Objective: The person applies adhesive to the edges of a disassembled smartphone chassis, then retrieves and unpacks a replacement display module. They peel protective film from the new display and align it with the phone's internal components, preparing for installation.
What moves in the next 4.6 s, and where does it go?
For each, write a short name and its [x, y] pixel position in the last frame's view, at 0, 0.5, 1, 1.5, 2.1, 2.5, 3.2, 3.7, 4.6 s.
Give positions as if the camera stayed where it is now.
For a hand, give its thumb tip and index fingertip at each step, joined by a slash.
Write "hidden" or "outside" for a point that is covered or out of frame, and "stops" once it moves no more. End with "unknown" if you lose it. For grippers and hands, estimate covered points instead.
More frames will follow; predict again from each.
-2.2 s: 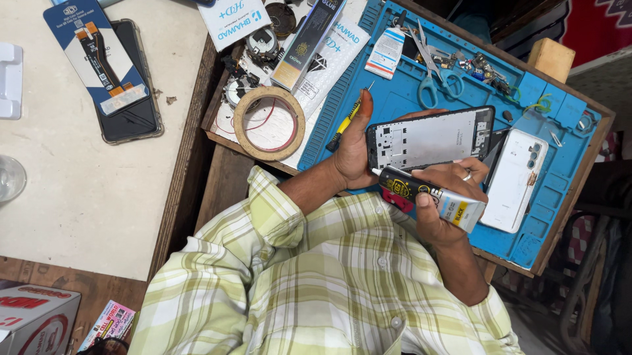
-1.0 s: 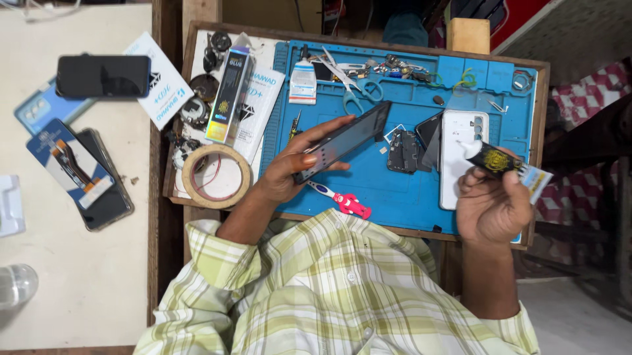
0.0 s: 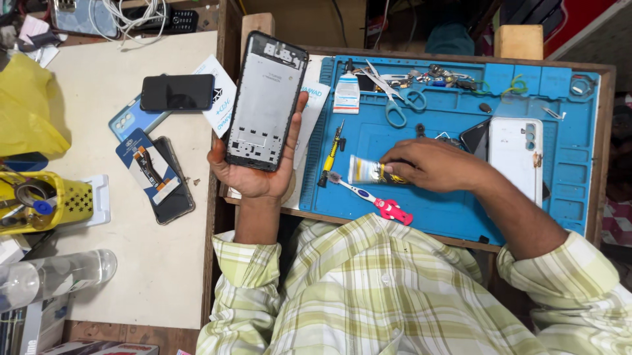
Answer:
smartphone chassis: [266, 102] [280, 108] [293, 124] [323, 132] stops
left hand: [212, 140]/[256, 84] [228, 143]/[273, 92] [246, 157]/[285, 99] [285, 164]/[303, 114] stops
right hand: [386, 169]/[383, 166] [345, 156]/[347, 141] [375, 136]/[368, 121] [430, 165]/[426, 151] [424, 166]/[426, 158] stops

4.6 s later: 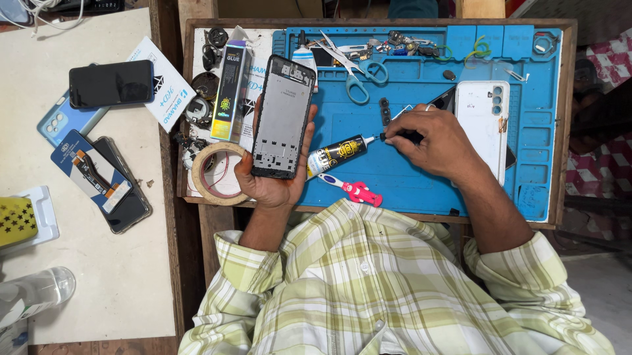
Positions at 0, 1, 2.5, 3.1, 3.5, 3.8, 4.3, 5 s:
smartphone chassis: [283, 117] [288, 117] [334, 139] [318, 142] [321, 128] [326, 142] [319, 149] [311, 157]
replacement display with blue backing and flex cable: [91, 171] [91, 171] [91, 171] [91, 171] [91, 171] [91, 171] [78, 166] [36, 113]
small black glue cap: [383, 136] [371, 142] hidden hidden hidden hidden hidden hidden
left hand: [243, 152]/[260, 98] [249, 148]/[270, 93] [237, 117]/[275, 77] [269, 125]/[248, 81] [283, 89]/[274, 64] [276, 89]/[284, 60] [247, 97]/[264, 68] [238, 77]/[263, 54]
right hand: [390, 142]/[390, 135] [372, 143]/[368, 134] [363, 179]/[354, 118] [339, 192]/[344, 132] [337, 173]/[322, 78] [142, 194]/[113, 130] [17, 220]/outside outside

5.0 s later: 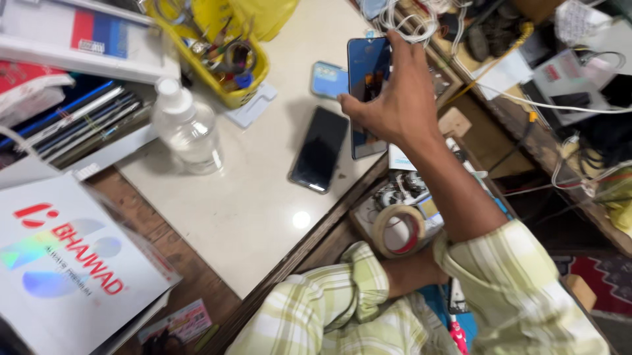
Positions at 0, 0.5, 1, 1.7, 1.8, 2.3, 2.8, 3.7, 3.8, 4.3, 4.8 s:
smartphone chassis: [457, 296] [488, 270] [512, 314] [507, 313] [511, 315] [542, 325] [562, 319] [558, 307] [555, 305] [551, 294] [556, 304]
replacement display with blue backing and flex cable: [370, 97] [515, 320] [514, 349] [505, 346] [506, 348] [517, 351] [510, 324] [495, 330] [495, 330] [501, 331] [491, 341]
left hand: [480, 215]/[493, 216] [499, 238]/[519, 217] [531, 299]/[545, 264] [536, 312]/[541, 268] [539, 317]/[546, 272] [568, 351]/[576, 295] [590, 331]/[603, 286] [551, 335]/[587, 297] [550, 333]/[588, 294] [547, 322]/[584, 285] [544, 316]/[592, 291]
right hand: [340, 98]/[396, 21] [499, 325]/[598, 286] outside/[588, 328] outside/[598, 328] outside/[600, 331] outside/[621, 346] outside outside/[491, 354] outside outside outside

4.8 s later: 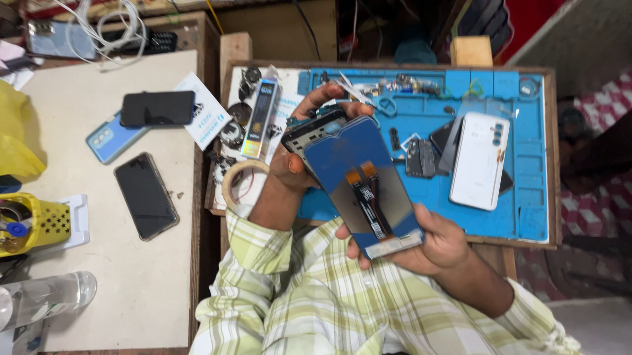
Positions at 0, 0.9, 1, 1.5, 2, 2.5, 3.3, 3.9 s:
smartphone chassis: [310, 136] [340, 144] [340, 144] [340, 146] [336, 145] [332, 146] stops
replacement display with blue backing and flex cable: [364, 187] [466, 103] [431, 122] [542, 95] [467, 115] [487, 109] [430, 130] [411, 149]
left hand: [295, 162]/[339, 87] [270, 99]/[318, 80] [266, 102]/[316, 80] [270, 106]/[316, 87] [267, 108]/[310, 87] [262, 107]/[306, 88] [263, 109]/[306, 84] [258, 109]/[302, 84]
right hand: [422, 202]/[357, 194] [470, 167]/[481, 117] [440, 179]/[448, 127] [518, 168]/[530, 114] [490, 156]/[452, 120] [469, 176]/[478, 108] [460, 181]/[439, 130] [428, 196]/[420, 149]

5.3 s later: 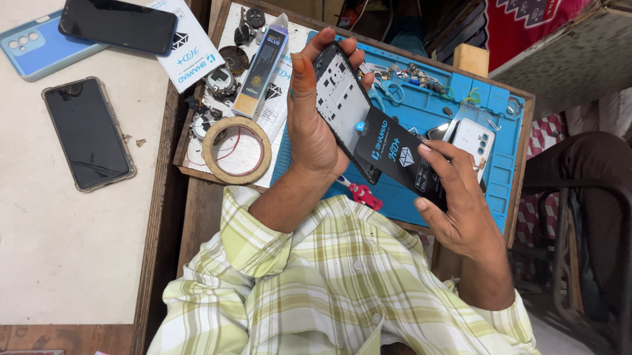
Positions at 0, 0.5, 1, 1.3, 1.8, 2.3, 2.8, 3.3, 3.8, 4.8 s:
smartphone chassis: [343, 108] [348, 113] [348, 112] [361, 121] [367, 138] [340, 89] [334, 86] [360, 111] [356, 118] [365, 128]
replacement display with blue backing and flex cable: [403, 158] [412, 151] [388, 130] [391, 118] [391, 108] [387, 124] [389, 150] [370, 103] [365, 118] [369, 127]
left hand: [294, 67]/[335, 41] [299, 65]/[334, 34] [311, 71]/[339, 41] [330, 80]/[347, 47] [353, 84]/[356, 48] [362, 79]/[356, 48] [354, 77]/[356, 46] [326, 78]/[352, 40] [289, 95]/[351, 42] [295, 96]/[358, 59]
right hand: [413, 201]/[424, 149] [420, 192]/[437, 137] [395, 181]/[412, 123] [393, 177]/[414, 113] [394, 169]/[406, 112] [388, 171]/[410, 110] [385, 173]/[407, 112] [371, 172]/[388, 121] [362, 175]/[385, 127] [360, 176]/[378, 133]

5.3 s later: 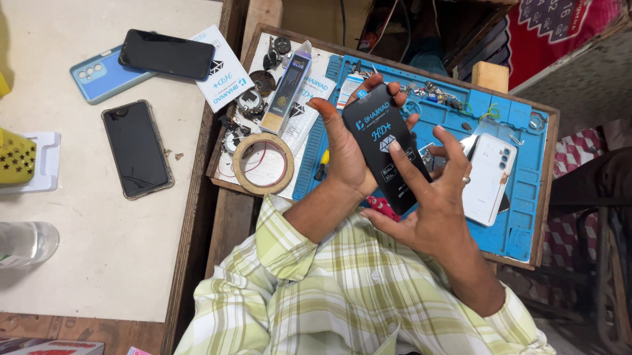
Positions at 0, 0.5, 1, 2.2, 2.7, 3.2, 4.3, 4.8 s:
smartphone chassis: [384, 150] [398, 162] [413, 183] [416, 190] [415, 189] [419, 198] stops
replacement display with blue backing and flex cable: [387, 149] [402, 162] [414, 188] [416, 194] [416, 192] [421, 201] stops
left hand: [308, 105]/[377, 82] [402, 144]/[408, 94] [416, 172]/[437, 113] [418, 178]/[436, 124] [418, 174]/[435, 122] [429, 182]/[444, 130] [427, 180]/[440, 123] [425, 183]/[440, 128]
right hand: [367, 213]/[393, 149] [377, 217]/[410, 165] [441, 167]/[465, 141] [436, 157]/[438, 145] [433, 153]/[439, 135] [421, 170]/[416, 152] [463, 150]/[468, 131] [443, 170]/[451, 153]

